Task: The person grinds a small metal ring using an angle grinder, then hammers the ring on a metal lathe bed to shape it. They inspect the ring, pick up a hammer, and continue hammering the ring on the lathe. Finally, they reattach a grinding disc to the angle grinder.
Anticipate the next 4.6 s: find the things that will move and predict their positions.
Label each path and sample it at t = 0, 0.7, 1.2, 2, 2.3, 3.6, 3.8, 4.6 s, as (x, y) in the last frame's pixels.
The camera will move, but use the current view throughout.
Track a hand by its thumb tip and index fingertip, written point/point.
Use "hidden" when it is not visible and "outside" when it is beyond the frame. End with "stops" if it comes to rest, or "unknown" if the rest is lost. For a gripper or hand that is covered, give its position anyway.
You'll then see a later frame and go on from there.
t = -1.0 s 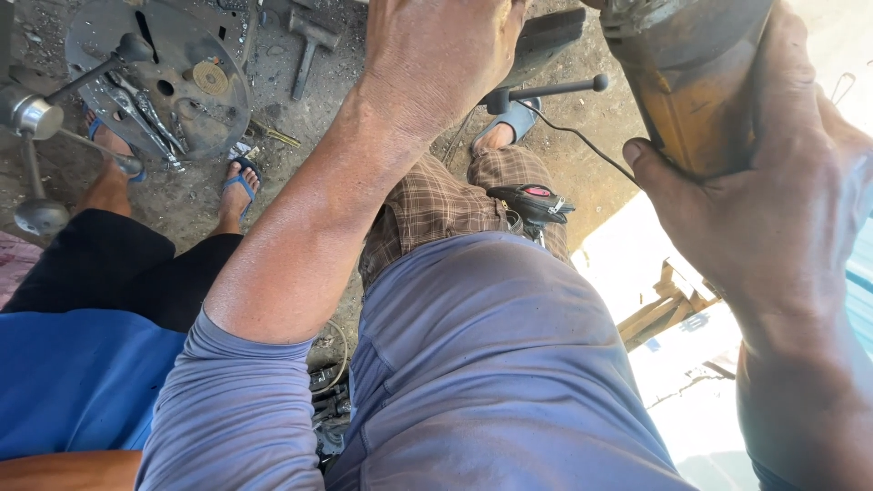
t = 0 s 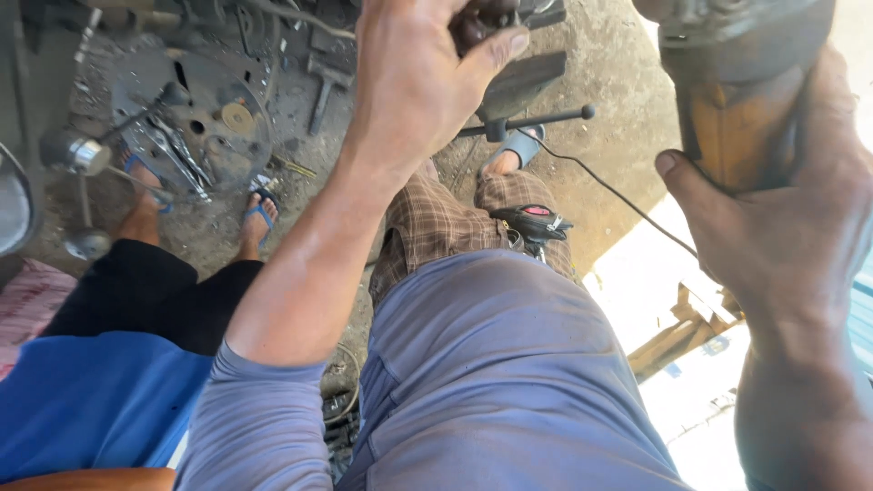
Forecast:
orange and gray angle grinder: (739, 98) (776, 132) (725, 155) (686, 152) (684, 149) (679, 152) (677, 153) (736, 58)
small metal ring: hidden (598, 5) (567, 49) hidden hidden hidden hidden hidden
right hand: (663, 151)/(806, 30) (694, 176)/(825, 74) (650, 206)/(812, 93) (626, 213)/(769, 82) (622, 212)/(759, 81) (621, 214)/(761, 77) (624, 206)/(766, 69) (727, 36)/(698, 73)

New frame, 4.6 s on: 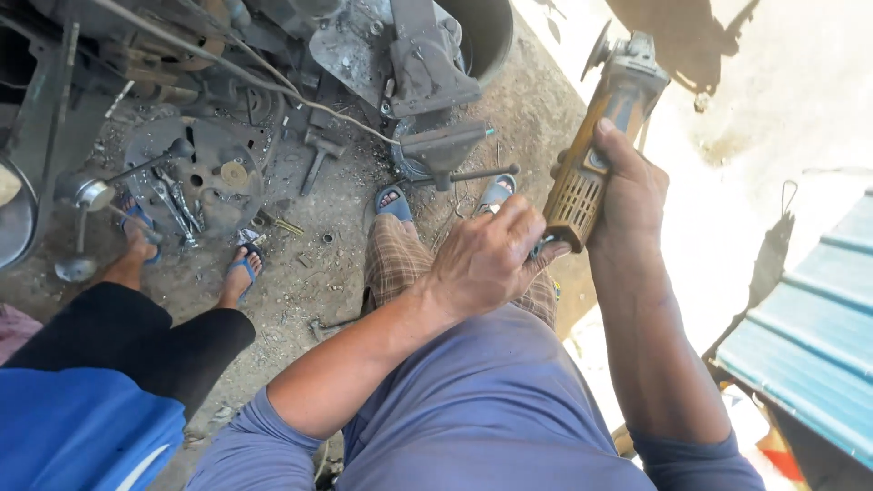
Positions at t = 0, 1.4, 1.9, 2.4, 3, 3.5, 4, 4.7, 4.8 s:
orange and gray angle grinder: (607, 136) (441, 273) (291, 238) (261, 173) (231, 187) hidden hidden hidden hidden
small metal ring: hidden (386, 488) (347, 483) (320, 480) outside outside outside outside outside
left hand: (561, 238)/(536, 235) outside outside outside/(331, 489) outside outside outside outside outside
right hand: (596, 121)/(586, 147) (454, 272)/(440, 241) (299, 257)/(290, 214) (242, 180)/(267, 147) (228, 198)/(255, 161) outside outside outside outside

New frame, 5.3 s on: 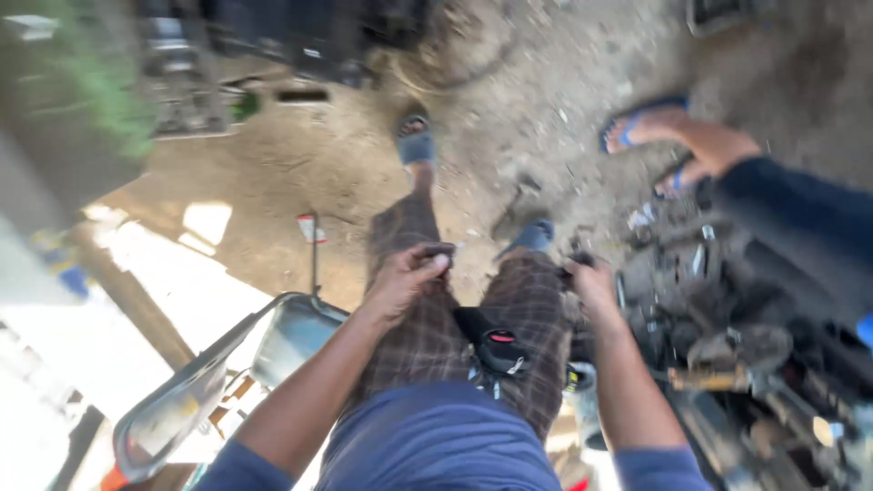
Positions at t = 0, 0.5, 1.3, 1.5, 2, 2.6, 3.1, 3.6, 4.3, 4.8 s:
small metal ring: (457, 245) (508, 217) (501, 215) (507, 195) (496, 93) outside outside outside (366, 356) (244, 381)
ball-peen hammer: (513, 207) (513, 207) (520, 205) (534, 207) (658, 259) outside hidden hidden outside (366, 40)
left hand: (447, 259)/(450, 250) (503, 227)/(504, 227) (504, 226)/(500, 224) (510, 210)/(504, 206) (491, 126)/(488, 107) outside outside outside (385, 361)/(381, 355) (257, 482)/(254, 477)
right hand: (563, 259)/(565, 255) (516, 245)/(519, 250) (506, 227)/(512, 226) (525, 235)/(528, 238) (622, 242)/(627, 268) outside unknown

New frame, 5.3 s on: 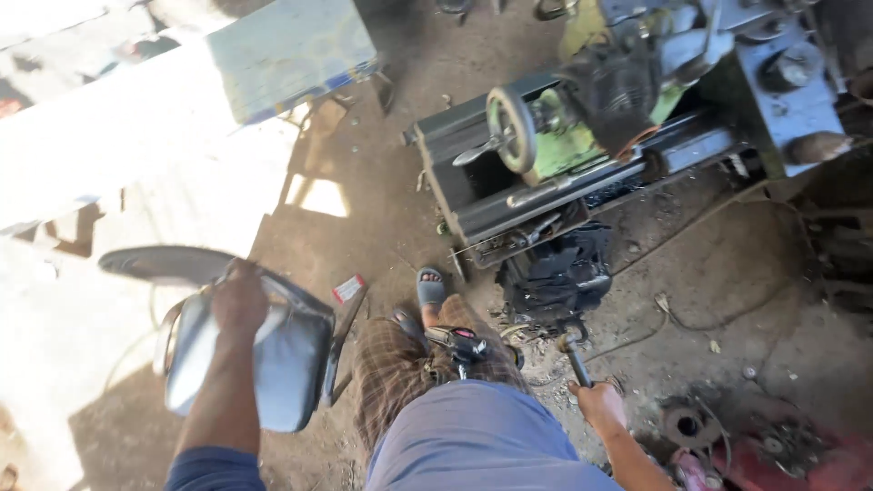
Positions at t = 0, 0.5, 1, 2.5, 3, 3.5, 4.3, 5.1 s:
small metal ring: (299, 304) (211, 224) hidden hidden hidden (445, 140) (437, 146) (433, 146)
ball-peen hammer: (577, 366) (563, 375) (511, 393) (387, 250) (411, 249) (416, 231) (421, 242) (422, 229)
metal-framed chair with padded seat: (252, 341) (243, 332) (184, 363) (276, 272) (276, 272) hidden hidden hidden
left hand: (257, 283)/(258, 270) (208, 237)/(199, 237) (88, 268)/(51, 254) (403, 147)/(419, 141) (410, 154)/(417, 149) (436, 138)/(437, 130) (435, 138)/(430, 138) (423, 149)/(427, 145)
right hand: (570, 385)/(580, 402) (556, 394)/(568, 415) (504, 407)/(515, 434) (366, 244)/(358, 260) (398, 245)/(393, 259) (416, 236)/(409, 246) (411, 238)/(410, 244) (399, 227)/(406, 232)

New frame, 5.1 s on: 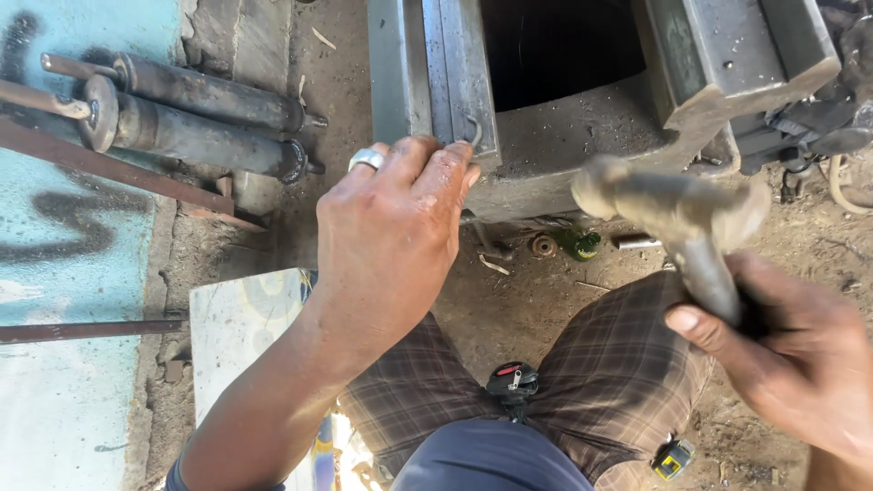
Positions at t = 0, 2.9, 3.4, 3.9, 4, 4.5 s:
ball-peen hammer: (696, 252) hidden hidden (531, 110) (524, 100) (572, 97)
left hand: (472, 169)/(464, 152) (486, 174)/(476, 170) (478, 175)/(471, 167) (471, 173)/(464, 166) stops

